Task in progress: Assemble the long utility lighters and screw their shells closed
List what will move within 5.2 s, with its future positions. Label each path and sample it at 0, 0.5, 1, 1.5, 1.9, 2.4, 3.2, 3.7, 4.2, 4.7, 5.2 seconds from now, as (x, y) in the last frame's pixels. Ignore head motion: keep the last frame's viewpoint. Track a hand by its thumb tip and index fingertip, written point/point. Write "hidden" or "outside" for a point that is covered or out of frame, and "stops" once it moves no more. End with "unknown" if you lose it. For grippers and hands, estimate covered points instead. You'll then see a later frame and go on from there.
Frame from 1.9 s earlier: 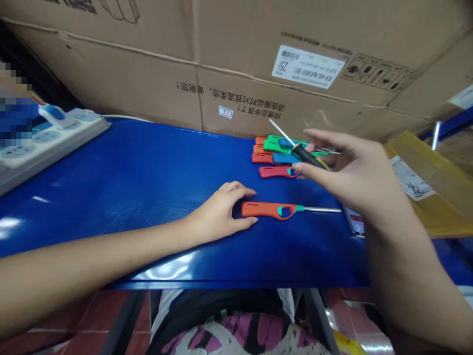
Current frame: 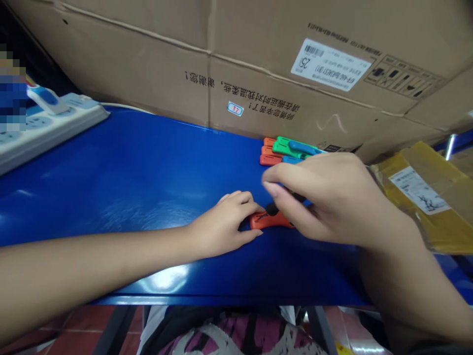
black and yellow screwdriver: (272, 208) (292, 196) (290, 195) (300, 196) (298, 193) (297, 197) (297, 196) (295, 200) (297, 198) (292, 195) (296, 201)
right hand: (277, 194)/(272, 192) (292, 199)/(272, 183) (287, 192)/(277, 170) (284, 196)/(288, 188) (289, 189)/(288, 181) (289, 196)/(292, 189) (298, 193)/(290, 173) (295, 196)/(293, 181) (282, 203)/(290, 189) (292, 196)/(284, 178) (279, 202)/(285, 194)

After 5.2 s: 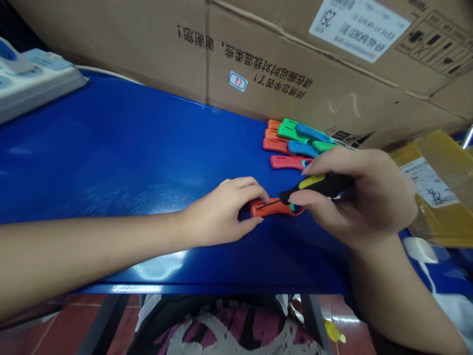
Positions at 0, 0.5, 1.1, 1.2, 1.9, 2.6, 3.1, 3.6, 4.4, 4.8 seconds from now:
left hand: (258, 216)/(267, 209) (258, 216)/(265, 212) (261, 217)/(260, 213) stops
right hand: (288, 188)/(298, 179) (315, 183)/(323, 120) (313, 180)/(301, 159) (307, 183)/(298, 162) (303, 184)/(297, 162) (306, 177)/(305, 160) (318, 182)/(306, 160) (320, 175)/(314, 155) (316, 185)/(309, 172) (319, 178)/(314, 163)

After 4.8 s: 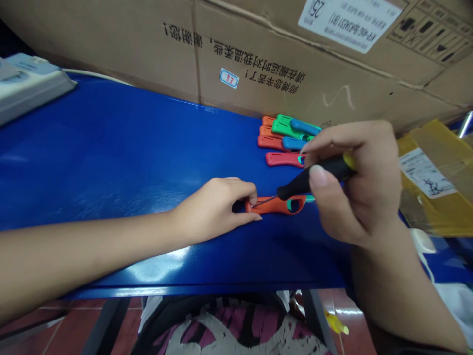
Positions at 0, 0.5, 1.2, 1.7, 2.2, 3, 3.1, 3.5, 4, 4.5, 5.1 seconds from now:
black and yellow screwdriver: (306, 180) (310, 181) (309, 180) (306, 177) (336, 160) (311, 179) (311, 178) (317, 176) (318, 176) (316, 176) (310, 144)
left hand: (258, 218)/(253, 210) (258, 217)/(253, 209) (257, 217)/(252, 209) (258, 217)/(253, 209) (258, 219)/(253, 211) (254, 207)/(252, 210) (254, 206)/(252, 208) (254, 200)/(244, 202) (262, 199)/(243, 206) (239, 140)/(235, 139) (243, 134)/(234, 140)
right hand: (308, 173)/(302, 157) (296, 176)/(302, 163) (306, 169)/(304, 149) (300, 172)/(299, 152) (348, 130)/(349, 130) (306, 151)/(301, 155) (306, 150)/(301, 155) (308, 150)/(302, 154) (310, 150)/(302, 155) (308, 150)/(301, 155) (313, 142)/(302, 149)

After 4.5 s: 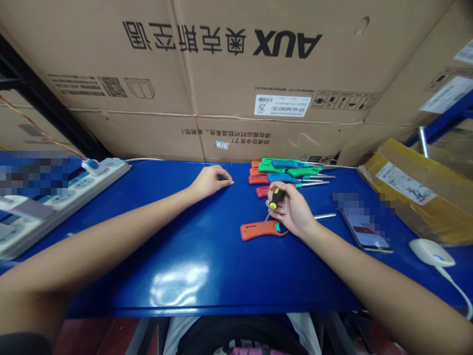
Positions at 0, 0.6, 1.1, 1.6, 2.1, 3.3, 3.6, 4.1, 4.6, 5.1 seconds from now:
orange long utility lighter: (269, 229) (269, 229) (272, 227) (239, 234) (230, 243) (244, 221) (247, 223) (243, 224) (244, 228) (246, 229)
black and yellow screwdriver: (274, 203) (266, 184) (257, 203) stops
left hand: (234, 183)/(231, 183) (234, 179)/(230, 183) (262, 237)/(261, 228) (243, 245)/(236, 244) (236, 248)/(224, 261) (249, 241)/(247, 224) (248, 246)/(252, 225) (253, 240)/(250, 238) (259, 248)/(249, 242) (260, 249)/(248, 247)
right hand: (275, 185)/(275, 188) (277, 179)/(275, 184) (266, 206)/(258, 201) (252, 236)/(255, 237) (262, 246)/(270, 251) (274, 189)/(265, 202) (275, 190)/(268, 207) (248, 220)/(248, 213) (247, 224)/(246, 215) (250, 225)/(248, 216)

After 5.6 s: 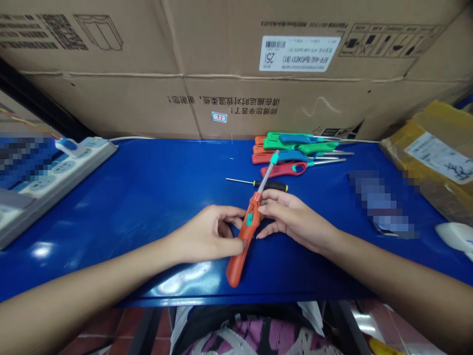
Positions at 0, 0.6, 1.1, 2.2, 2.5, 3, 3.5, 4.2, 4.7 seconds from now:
orange long utility lighter: (251, 218) (245, 207) (244, 201) (246, 200) (240, 194) (237, 198) (233, 202) (231, 202) (228, 199)
left hand: (246, 249)/(259, 226) (251, 235)/(254, 209) (254, 238)/(253, 204) (252, 241)/(254, 202) (252, 228)/(251, 195) (247, 202)/(248, 185) (242, 205)/(244, 188) (238, 199)/(236, 190) (238, 200)/(232, 190)
right hand: (254, 210)/(255, 205) (247, 229)/(246, 200) (249, 238)/(240, 194) (252, 233)/(239, 193) (251, 228)/(247, 191) (256, 237)/(267, 229) (254, 237)/(251, 221) (257, 238)/(239, 214) (259, 236)/(239, 214)

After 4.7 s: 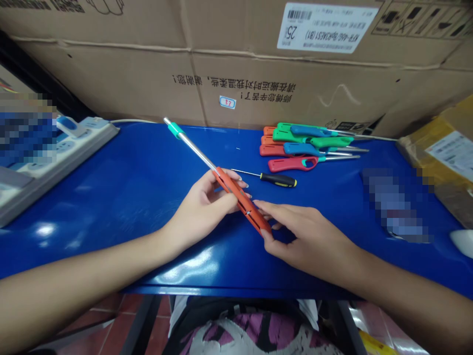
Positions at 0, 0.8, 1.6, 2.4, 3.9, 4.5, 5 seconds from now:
orange long utility lighter: (234, 190) (232, 189) (236, 191) (239, 197) (247, 190) stops
left hand: (246, 192)/(239, 180) (239, 182)/(234, 177) (245, 192)/(240, 179) (250, 209)/(251, 186) (240, 192)/(240, 176) (228, 168)/(237, 174) (253, 202)/(239, 166)
right hand: (265, 230)/(245, 206) (265, 227)/(248, 205) (254, 228)/(257, 210) (262, 225)/(265, 208) (272, 215)/(269, 209) (269, 206)/(257, 195) (268, 203)/(261, 194)

